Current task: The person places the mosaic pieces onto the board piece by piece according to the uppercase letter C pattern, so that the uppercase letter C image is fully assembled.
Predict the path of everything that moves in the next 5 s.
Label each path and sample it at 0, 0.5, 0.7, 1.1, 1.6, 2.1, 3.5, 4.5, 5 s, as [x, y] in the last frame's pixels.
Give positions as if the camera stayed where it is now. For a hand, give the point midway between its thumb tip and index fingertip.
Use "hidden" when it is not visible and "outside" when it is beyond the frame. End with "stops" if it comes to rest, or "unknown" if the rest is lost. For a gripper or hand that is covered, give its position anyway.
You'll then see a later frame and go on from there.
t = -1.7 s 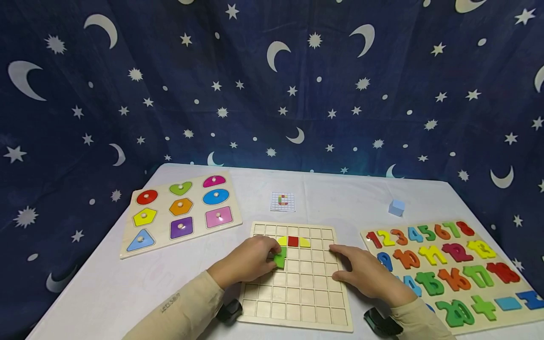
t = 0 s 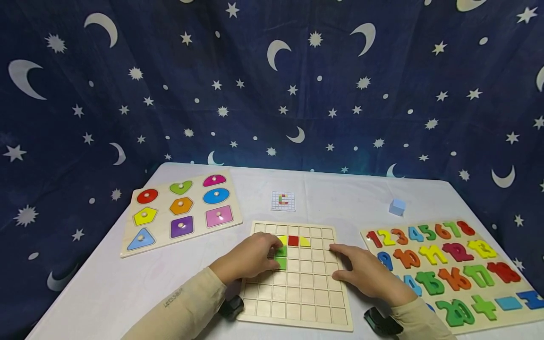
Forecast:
red quarter-circle tile: [228, 273] [228, 273] [228, 273] [228, 273] [228, 273] [228, 274] [222, 266] [222, 259] [223, 260]
left hand: [282, 259] [265, 246] [256, 246] [246, 249] [235, 257] [233, 263] [223, 269] [225, 261] [227, 263]

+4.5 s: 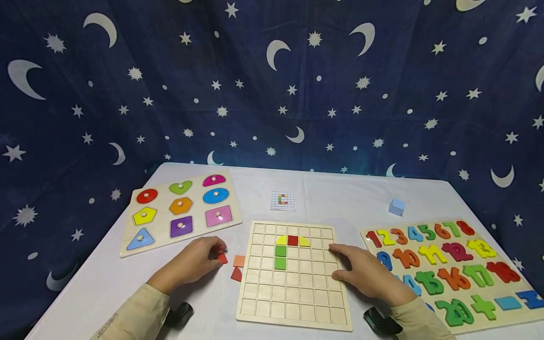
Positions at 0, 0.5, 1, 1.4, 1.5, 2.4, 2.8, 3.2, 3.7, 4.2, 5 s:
red quarter-circle tile: [222, 259] [223, 260] [222, 261] [223, 260] [223, 260] [245, 261] [260, 267] [274, 275] [278, 277] stops
left hand: [224, 261] [226, 263] [227, 265] [227, 263] [227, 262] [250, 262] [266, 270] [280, 279] [284, 280] [284, 278] [281, 274]

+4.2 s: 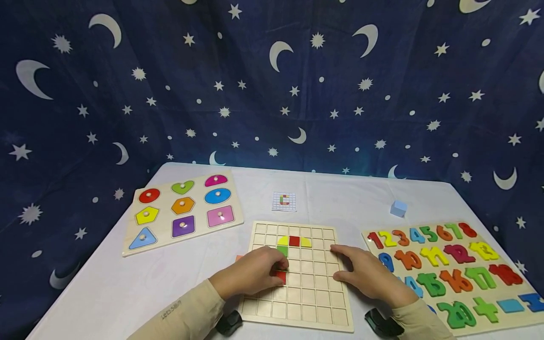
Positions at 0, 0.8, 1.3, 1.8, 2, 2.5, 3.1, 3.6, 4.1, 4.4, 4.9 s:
orange square tile: [240, 258] [240, 258] [240, 258] [240, 258] [240, 258] [241, 261] [240, 260] [250, 260] [276, 269] [286, 270] [290, 275]
left hand: [285, 279] [283, 274] [275, 269] [249, 258] [241, 258] [239, 263] [238, 262] [248, 261] [273, 269] [284, 272] [290, 276]

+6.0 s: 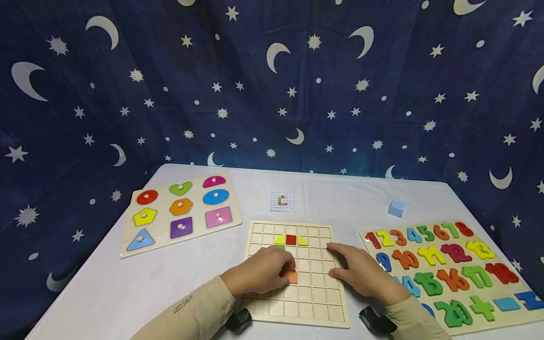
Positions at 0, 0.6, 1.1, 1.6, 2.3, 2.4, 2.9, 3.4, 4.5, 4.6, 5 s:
red quarter-circle tile: [236, 276] [236, 276] [236, 276] [236, 276] [236, 276] [236, 276] [236, 270] [238, 268] [236, 263] stops
left hand: [291, 277] [286, 270] [271, 262] [258, 257] [240, 263] stops

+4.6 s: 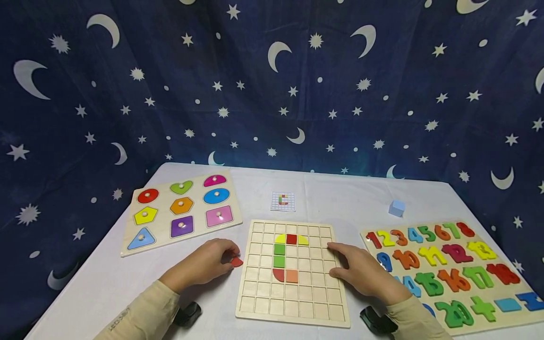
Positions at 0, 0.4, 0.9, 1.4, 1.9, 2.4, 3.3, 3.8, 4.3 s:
red quarter-circle tile: [236, 263] [237, 262] [237, 260] [244, 257] [268, 259] [291, 269] [305, 278] stops
left hand: [235, 263] [237, 263] [238, 263] [244, 260] [268, 262] [292, 269] [306, 281] stops

